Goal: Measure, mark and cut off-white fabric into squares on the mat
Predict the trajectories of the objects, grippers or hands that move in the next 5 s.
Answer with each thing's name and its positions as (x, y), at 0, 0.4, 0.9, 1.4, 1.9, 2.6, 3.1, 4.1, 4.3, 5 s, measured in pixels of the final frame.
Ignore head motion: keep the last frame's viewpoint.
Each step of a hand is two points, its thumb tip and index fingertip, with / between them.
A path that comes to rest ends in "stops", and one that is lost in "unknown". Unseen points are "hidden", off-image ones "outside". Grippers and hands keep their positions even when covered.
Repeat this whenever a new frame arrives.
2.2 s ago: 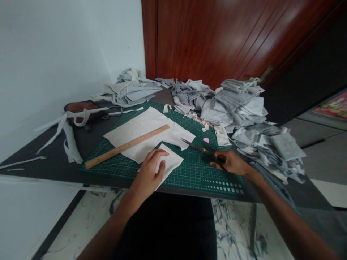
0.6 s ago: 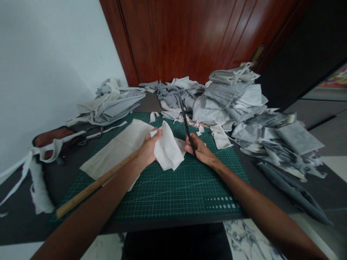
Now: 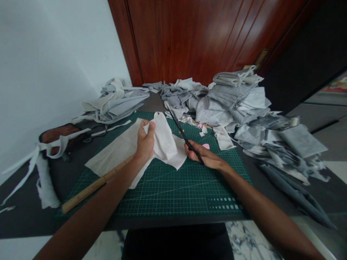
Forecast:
black tailor's scissors: (183, 133) (180, 136) (178, 137) (178, 136) (178, 136) (193, 124) (189, 126) (205, 117) (199, 120) (191, 123)
small folded off-white fabric piece: (163, 138) (167, 141) (167, 142) (167, 140) (166, 140) (165, 138) (171, 141) (182, 178) stops
left hand: (153, 120)/(152, 127) (158, 123)/(153, 130) (158, 122)/(152, 131) (157, 123)/(153, 131) (156, 123)/(151, 131) (154, 123)/(151, 128) (162, 127)/(163, 121) (186, 157)/(189, 152) (184, 159)/(186, 157) (186, 160)/(186, 161)
right hand: (188, 154)/(188, 154) (185, 157)/(187, 156) (182, 158)/(188, 156) (182, 159)/(187, 156) (181, 159)/(187, 157) (191, 144)/(192, 145) (181, 153)/(187, 147) (197, 134)/(199, 135) (191, 139)/(196, 138) (185, 146)/(194, 144)

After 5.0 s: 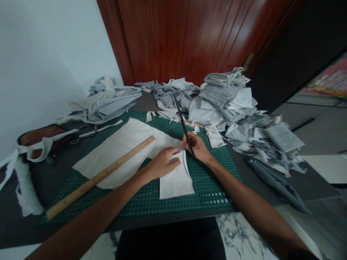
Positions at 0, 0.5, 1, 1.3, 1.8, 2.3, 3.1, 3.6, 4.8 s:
black tailor's scissors: (183, 123) (179, 127) (173, 135) (173, 135) (173, 133) (179, 128) (173, 134) (179, 127) (192, 121)
small folded off-white fabric piece: (176, 176) (171, 165) (172, 164) (173, 164) (175, 165) (175, 163) (172, 166) (173, 163) (169, 143)
left hand: (178, 159)/(179, 160) (178, 146)/(179, 146) (176, 146)/(173, 149) (176, 147)/(170, 150) (175, 145)/(172, 141) (175, 142)/(174, 146) (172, 143)/(169, 149) (174, 145)/(174, 141) (160, 130)/(165, 132)
right hand: (177, 145)/(186, 143) (173, 151)/(182, 146) (169, 156)/(178, 150) (170, 155)/(178, 150) (171, 153)/(179, 150) (173, 148)/(181, 146) (170, 154)/(178, 151) (174, 148)/(181, 146) (181, 140)/(188, 140)

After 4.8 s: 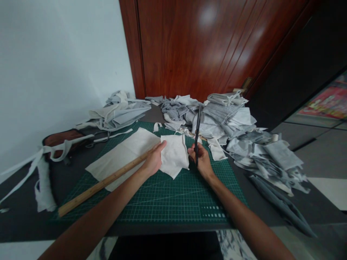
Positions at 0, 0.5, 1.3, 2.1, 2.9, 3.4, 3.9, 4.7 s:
black tailor's scissors: (197, 134) (189, 140) (183, 147) (182, 147) (182, 147) (181, 147) (182, 146) (182, 144)
small folded off-white fabric piece: (175, 152) (166, 155) (168, 161) stops
left hand: (167, 140)/(171, 142) (165, 137)/(163, 146) (169, 145)/(171, 151) (170, 144)/(166, 153) (169, 144)/(167, 152) (169, 144)/(168, 150) (169, 143)/(164, 152) (171, 143)/(161, 153)
right hand: (186, 150)/(192, 150) (188, 158)/(194, 150) (188, 163)/(193, 154) (186, 164)/(193, 156) (185, 167)/(192, 158) (185, 166)/(191, 157) (186, 163)/(193, 156) (187, 160)/(196, 157)

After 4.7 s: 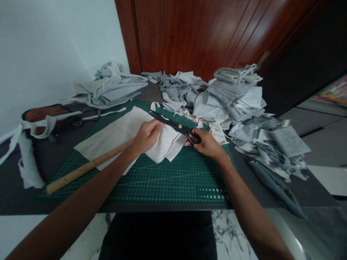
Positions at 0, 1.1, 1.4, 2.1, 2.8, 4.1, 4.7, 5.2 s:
black tailor's scissors: (180, 126) (180, 127) (180, 127) (184, 122) (213, 106) (181, 130) stops
right hand: (185, 143)/(194, 141) (184, 144)/(194, 140) (184, 144)/(193, 140) (183, 142)/(196, 138) (202, 123)/(205, 129) (184, 148)/(191, 138) (183, 149)/(192, 140) (182, 151)/(192, 140)

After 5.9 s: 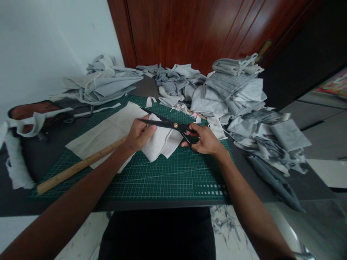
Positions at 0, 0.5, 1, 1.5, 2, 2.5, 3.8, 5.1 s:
black tailor's scissors: (176, 125) (176, 124) (177, 122) (179, 120) (179, 120) (180, 120) (200, 103) (177, 123)
small folded off-white fabric piece: (155, 140) (156, 140) (155, 139) (153, 134) (148, 129) (148, 129) (148, 128) (142, 115)
left hand: (159, 126)/(156, 131) (161, 124)/(158, 129) (158, 122)/(154, 129) (158, 118)/(155, 119) (157, 115)/(151, 115) (154, 114)/(148, 117) (155, 114)/(149, 119) (132, 99)/(136, 103)
right hand: (179, 146)/(188, 136) (181, 142)/(189, 134) (183, 139)/(191, 134) (186, 136)/(193, 133) (187, 135)/(193, 133) (188, 135)/(193, 134) (191, 124)/(199, 127) (184, 139)/(191, 135)

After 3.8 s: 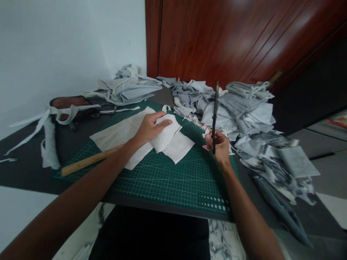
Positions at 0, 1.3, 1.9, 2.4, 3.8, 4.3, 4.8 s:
black tailor's scissors: (215, 117) (190, 132) (189, 132) (189, 132) (193, 131) (193, 129) (194, 128)
small folded off-white fabric piece: (165, 132) (162, 120) (162, 124) (160, 124) (166, 133) stops
left hand: (174, 121)/(167, 124) (158, 106)/(157, 109) (163, 108)/(160, 113) (162, 106)/(160, 112) (173, 116)/(181, 119) (174, 120)/(175, 120) (172, 118)/(174, 119)
right hand: (204, 135)/(210, 139) (194, 147)/(200, 145) (194, 146)/(200, 146) (194, 146)/(201, 148) (197, 144)/(202, 141) (197, 142)/(202, 142) (198, 140)/(202, 143)

